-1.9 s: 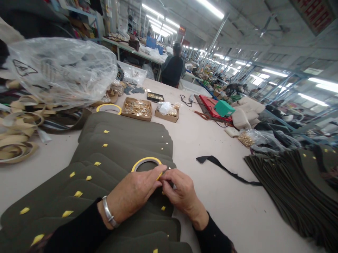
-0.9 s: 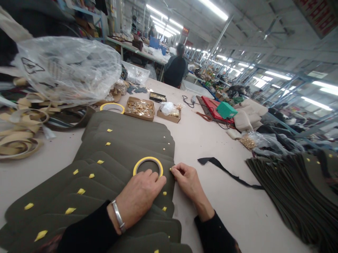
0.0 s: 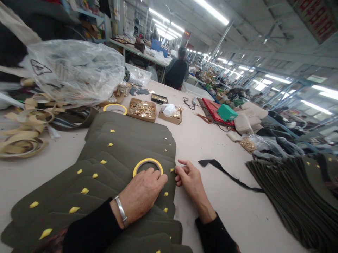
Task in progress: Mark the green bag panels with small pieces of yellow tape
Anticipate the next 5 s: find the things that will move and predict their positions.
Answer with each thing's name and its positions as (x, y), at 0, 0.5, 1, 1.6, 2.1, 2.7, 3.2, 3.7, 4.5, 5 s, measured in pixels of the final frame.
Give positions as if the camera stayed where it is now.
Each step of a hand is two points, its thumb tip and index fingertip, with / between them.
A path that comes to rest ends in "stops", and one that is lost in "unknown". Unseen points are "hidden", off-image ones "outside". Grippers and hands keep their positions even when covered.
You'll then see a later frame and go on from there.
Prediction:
yellow tape roll: (148, 171) (149, 168) (147, 163) (146, 163) (145, 163) (151, 167) (146, 169) (151, 171) (146, 169) (145, 169)
left hand: (159, 184)/(161, 187) (160, 185)/(161, 188) (156, 176)/(158, 179) (154, 176)/(155, 180) (154, 177)/(155, 182) (159, 178)/(169, 163) (159, 178)/(162, 179) (163, 181)/(163, 184) (154, 184)/(157, 187) (154, 183)/(157, 186)
right hand: (177, 167)/(177, 161) (172, 173)/(170, 175) (171, 175)/(169, 169) (174, 168)/(174, 162) (176, 165)/(176, 161) (169, 178)/(164, 175) (168, 179)/(166, 183) (172, 169)/(171, 173) (167, 185)/(165, 190) (170, 188)/(166, 192)

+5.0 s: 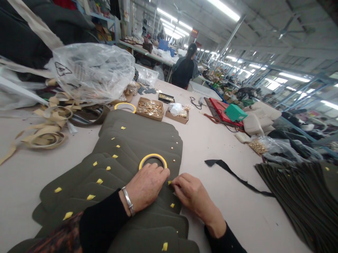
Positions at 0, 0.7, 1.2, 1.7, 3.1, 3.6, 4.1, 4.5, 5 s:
yellow tape roll: (153, 165) (158, 163) (161, 164) (160, 163) (151, 162) (154, 159) (156, 158) (153, 157) (150, 158)
left hand: (162, 178)/(164, 182) (167, 174)/(177, 166) (169, 177)/(176, 169) (169, 175)/(169, 180) (158, 174)/(162, 178) (164, 169)/(167, 168) (164, 170)/(171, 163) (163, 168)/(165, 172) (158, 170)/(161, 173)
right hand: (177, 185)/(173, 188) (173, 181)/(170, 186) (177, 178)/(173, 180) (178, 162)/(178, 165) (176, 161)/(176, 153) (176, 175)/(172, 178) (173, 169)/(168, 171) (172, 164)/(172, 166) (172, 168)/(169, 171)

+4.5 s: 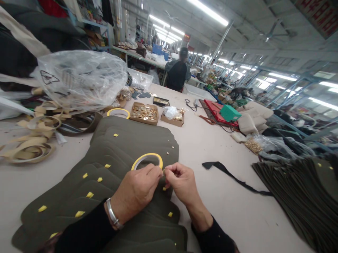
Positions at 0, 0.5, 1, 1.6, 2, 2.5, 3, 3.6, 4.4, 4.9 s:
left hand: (158, 176)/(160, 180) (154, 178)/(157, 180) (153, 175)/(155, 178) (157, 174)/(161, 174) (158, 175)/(165, 161) (158, 172)/(160, 177) (154, 178)/(159, 180) (153, 177)/(157, 180) (159, 174)/(165, 168) (158, 175)/(163, 173)
right hand: (168, 170)/(167, 173) (169, 174)/(166, 178) (169, 177)/(165, 178) (169, 184)/(167, 192) (166, 175)/(160, 175) (168, 174)/(164, 176) (171, 163)/(170, 166) (173, 164)/(170, 165) (171, 170)/(165, 168) (168, 173)/(163, 177)

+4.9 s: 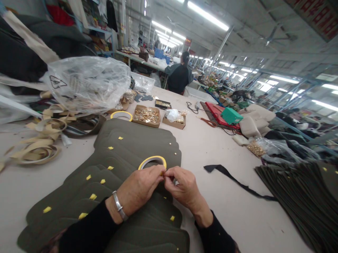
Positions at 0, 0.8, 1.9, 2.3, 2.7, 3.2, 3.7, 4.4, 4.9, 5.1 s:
yellow tape roll: (152, 166) (152, 169) (149, 168) (147, 168) (159, 166) (161, 156) (153, 159) (152, 161) (150, 157) (154, 155)
left hand: (161, 177)/(165, 176) (158, 183)/(162, 187) unknown
right hand: (170, 176)/(165, 179) (175, 173)/(173, 177) unknown

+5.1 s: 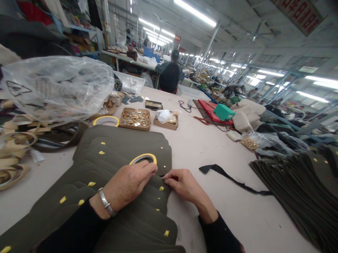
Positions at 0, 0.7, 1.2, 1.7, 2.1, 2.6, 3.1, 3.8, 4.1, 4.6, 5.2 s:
yellow tape roll: (143, 164) (146, 166) (143, 166) (140, 165) (138, 164) (136, 164) (142, 163) (141, 164) (138, 164) (138, 164) (135, 163)
left hand: (152, 174)/(155, 175) (156, 176)/(160, 176) (156, 176)/(158, 180) (148, 176)/(153, 178) (149, 173)/(151, 176) (151, 171)/(153, 174) (152, 171)/(158, 155) (154, 172)/(155, 176) (147, 174)/(151, 177) stops
right hand: (167, 179)/(163, 180) (165, 177)/(160, 180) (164, 168)/(164, 171) (167, 168)/(164, 172) (170, 165)/(171, 159) (165, 172)/(162, 174) (160, 172)/(155, 168) (161, 168)/(160, 171) (163, 163)/(163, 166) (163, 162)/(162, 159) (164, 165)/(161, 167)

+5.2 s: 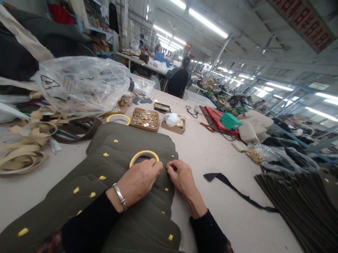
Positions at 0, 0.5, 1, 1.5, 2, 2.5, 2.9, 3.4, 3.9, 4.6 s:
yellow tape roll: (145, 162) (152, 162) (149, 163) (148, 158) (149, 159) (148, 160) (149, 161) (154, 163) stops
left hand: (159, 171)/(159, 175) (161, 171)/(169, 157) (161, 170)/(161, 174) (158, 169)/(159, 172) (158, 170)/(159, 172) (160, 170)/(159, 172) (161, 170)/(160, 173) (162, 174)/(166, 174) (161, 173)/(168, 163) (162, 174)/(163, 176)
right hand: (171, 167)/(167, 169) (169, 171)/(165, 169) (168, 172)/(165, 174) (175, 163)/(174, 166) (179, 160)/(179, 156) (181, 161)/(178, 161) (174, 164)/(171, 166) (176, 162)/(173, 160) (168, 174)/(163, 175) (174, 170)/(175, 173)

